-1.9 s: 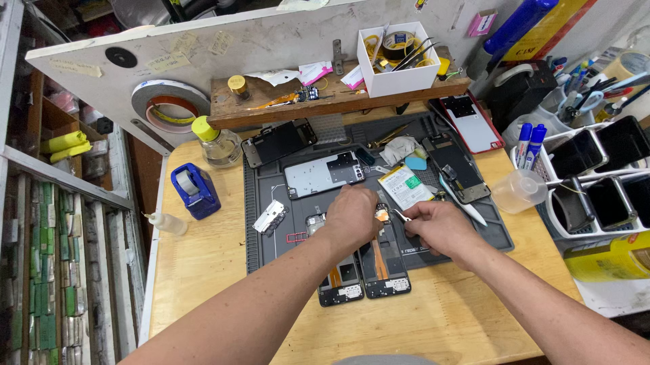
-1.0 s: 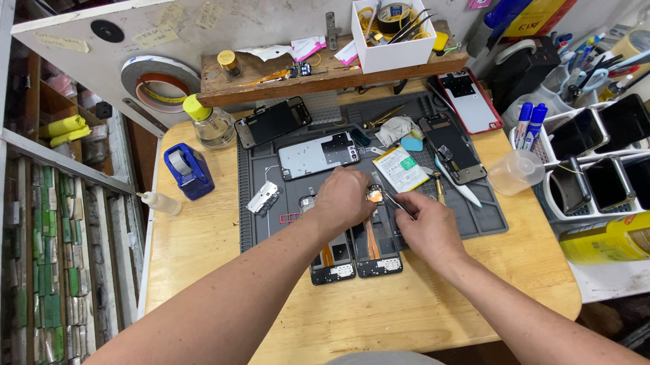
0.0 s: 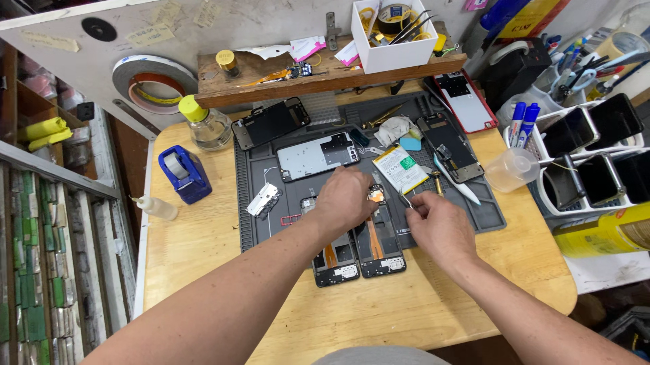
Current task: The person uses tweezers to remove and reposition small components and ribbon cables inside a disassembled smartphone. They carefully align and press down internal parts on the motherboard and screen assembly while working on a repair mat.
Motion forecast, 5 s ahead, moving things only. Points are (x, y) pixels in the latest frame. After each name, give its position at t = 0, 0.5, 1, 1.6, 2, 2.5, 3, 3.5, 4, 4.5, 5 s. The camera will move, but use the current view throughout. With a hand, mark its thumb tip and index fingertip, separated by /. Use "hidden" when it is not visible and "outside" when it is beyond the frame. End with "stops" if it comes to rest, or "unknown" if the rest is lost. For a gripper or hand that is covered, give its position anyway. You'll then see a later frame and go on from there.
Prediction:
metal tweezers: (409, 204) (399, 193) (397, 195) (396, 193) (396, 193) (412, 193) (418, 197) hidden hidden hidden hidden
phone motherboard with copper foil: (375, 195) (377, 194) (377, 194) (377, 193) (379, 193) (377, 191) (372, 191) (375, 193) (375, 194) (379, 195) (358, 183)
left hand: (372, 208)/(367, 193) (367, 206)/(364, 192) (366, 205)/(364, 193) (369, 204)/(366, 192) (367, 200)/(369, 183) (370, 208)/(369, 181) (362, 204)/(364, 184) (367, 209)/(366, 189) (366, 208)/(367, 189) (369, 210)/(370, 192) (358, 198)/(348, 175)
right hand: (410, 212)/(415, 204) (402, 196)/(402, 191) (401, 199)/(401, 195) (400, 195)/(396, 195) (402, 198)/(396, 194) (414, 191)/(410, 183) (413, 202)/(417, 189) (385, 203)/(388, 201) (385, 198)/(387, 190) (388, 190)/(389, 191) (397, 194)/(397, 183)

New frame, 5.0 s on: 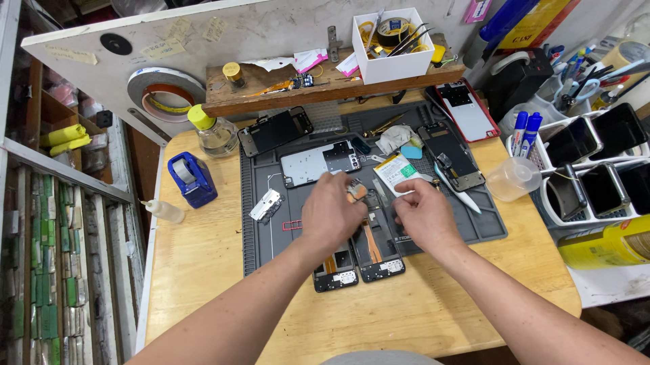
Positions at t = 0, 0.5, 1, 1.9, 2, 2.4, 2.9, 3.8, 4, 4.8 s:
phone motherboard with copper foil: (356, 192) (326, 224) (347, 252) (344, 252) (343, 251) (293, 202) (297, 202) (282, 212) (281, 212) (283, 197)
left hand: (356, 207)/(347, 184) (325, 237)/(320, 211) (336, 259)/(323, 233) (327, 257)/(326, 251) (325, 256)/(325, 250) (280, 211)/(277, 206) (284, 209)/(281, 203) (269, 221)/(267, 216) (269, 221)/(267, 216) (272, 206)/(270, 201)
right hand: (396, 203)/(396, 191) (374, 226)/(372, 227) (365, 247)/(363, 252) (361, 249)/(359, 242) (360, 249)/(356, 242) (368, 199)/(364, 190) (394, 187)/(391, 180) (335, 214)/(323, 204) (333, 213)/(327, 206) (348, 202)/(343, 195)

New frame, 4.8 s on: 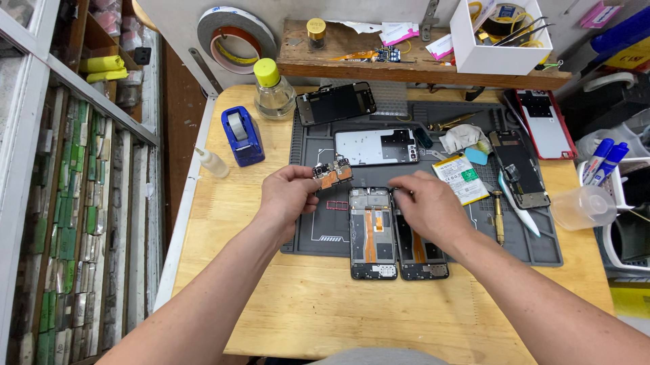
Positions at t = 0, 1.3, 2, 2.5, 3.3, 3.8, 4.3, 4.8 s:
metal tweezers: hidden (476, 210) (409, 213) (404, 213) (405, 212) (404, 212) (420, 191) (400, 204)
phone motherboard with copper foil: (332, 174) (360, 182) (342, 192) (351, 196) (367, 191) stops
left hand: (319, 181)/(317, 175) (344, 188)/(344, 183) (329, 198)/(325, 193) (335, 202)/(333, 196) (352, 196)/(352, 188) stops
right hand: (399, 195)/(393, 186) (455, 201)/(449, 188) (408, 216)/(399, 204) (409, 216)/(398, 206) (408, 216)/(400, 208) (407, 214)/(399, 207) (413, 201)/(413, 190) (406, 208)/(399, 204)

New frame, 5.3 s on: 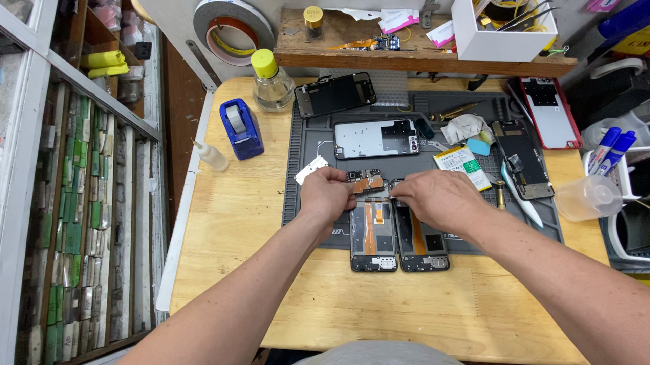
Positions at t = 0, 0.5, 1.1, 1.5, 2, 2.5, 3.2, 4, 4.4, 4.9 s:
left hand: (350, 187)/(349, 180) (351, 186)/(349, 180) (366, 195)/(362, 184) (379, 211)/(375, 196) stops

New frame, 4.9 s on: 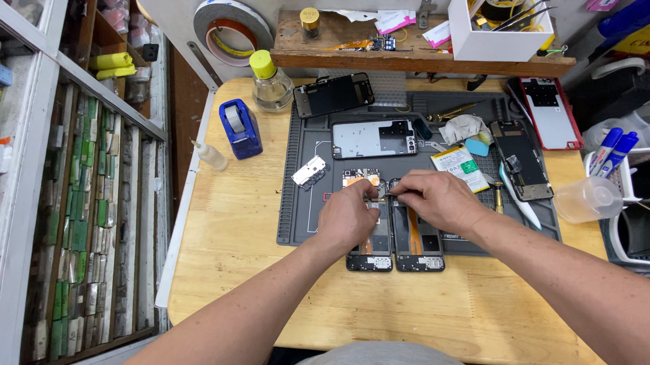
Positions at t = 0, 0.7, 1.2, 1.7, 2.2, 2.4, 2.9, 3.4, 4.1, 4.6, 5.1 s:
left hand: (375, 214)/(373, 198) (376, 213)/(373, 198) (376, 214)/(373, 199) (377, 214)/(373, 199) (375, 217)/(376, 204) (376, 217)/(377, 201) (376, 214)/(376, 199) (373, 200)/(370, 200) (377, 200)/(370, 199) (363, 188)/(359, 187) (373, 219)/(364, 206)

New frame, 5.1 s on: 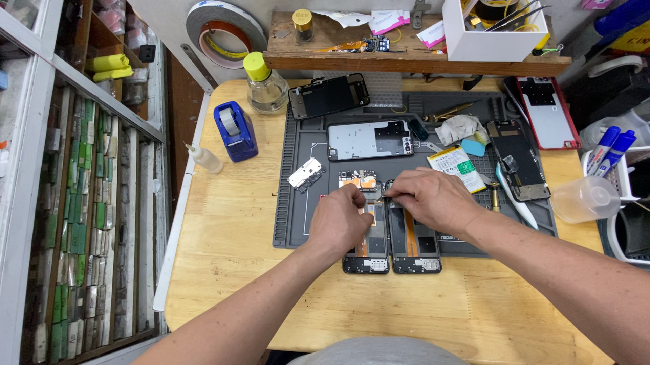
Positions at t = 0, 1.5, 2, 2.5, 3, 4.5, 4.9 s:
metal tweezers: (387, 198) (464, 222) (457, 220) (423, 212) (395, 210) (391, 190) (390, 193)
left hand: (370, 220)/(361, 207) (373, 224)/(375, 204) (375, 227)/(365, 198) (373, 225)/(364, 203) (364, 228)/(352, 199) (362, 227)/(351, 193) (362, 227)/(350, 192)
right hand: (395, 201)/(393, 199) (461, 230)/(461, 218) (455, 228)/(455, 219) (420, 220)/(419, 213) (394, 219)/(394, 205) (397, 191)/(390, 191) (394, 195)/(391, 192)

